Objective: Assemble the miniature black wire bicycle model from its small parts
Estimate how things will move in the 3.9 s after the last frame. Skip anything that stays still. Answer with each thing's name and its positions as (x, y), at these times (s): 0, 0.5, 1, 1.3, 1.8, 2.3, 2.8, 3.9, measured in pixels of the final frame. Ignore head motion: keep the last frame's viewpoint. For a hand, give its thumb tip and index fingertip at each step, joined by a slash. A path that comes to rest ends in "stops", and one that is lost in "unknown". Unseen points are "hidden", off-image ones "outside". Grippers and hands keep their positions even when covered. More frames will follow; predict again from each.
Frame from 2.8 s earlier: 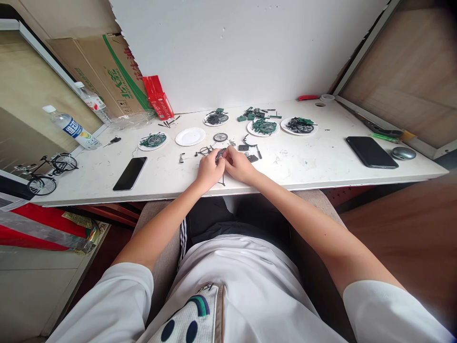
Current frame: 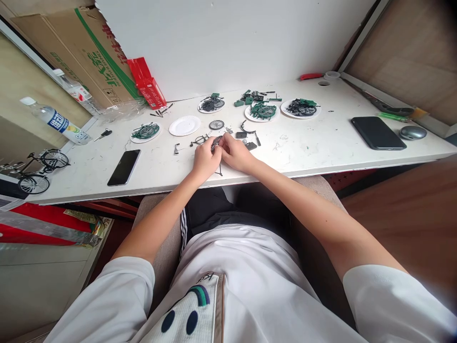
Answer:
left hand: (217, 146)/(221, 144) (216, 147)/(221, 144) (216, 145)/(222, 143) (216, 146)/(222, 141) (216, 145)/(223, 139) (217, 142)/(222, 136) (218, 139)/(221, 132) (218, 138)/(219, 127)

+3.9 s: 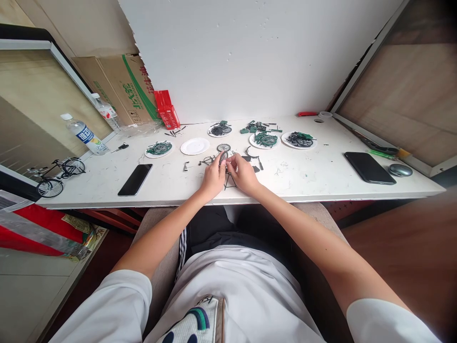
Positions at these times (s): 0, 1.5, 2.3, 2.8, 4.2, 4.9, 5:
miniature black bicycle frame with one wheel: (226, 169) (229, 168) (217, 159) (219, 157) (172, 162) (166, 168) (166, 168)
left hand: (226, 160)/(226, 151) (230, 164)/(232, 151) (215, 150)/(221, 151) (221, 151)/(226, 152) (185, 157)/(181, 157) (180, 158)/(175, 156) (184, 155)/(180, 156)
right hand: (227, 163)/(229, 164) (230, 158)/(232, 167) (220, 167)/(226, 154) (227, 156)/(231, 156) (247, 146)/(248, 152) (257, 144)/(255, 148) (257, 145)/(256, 148)

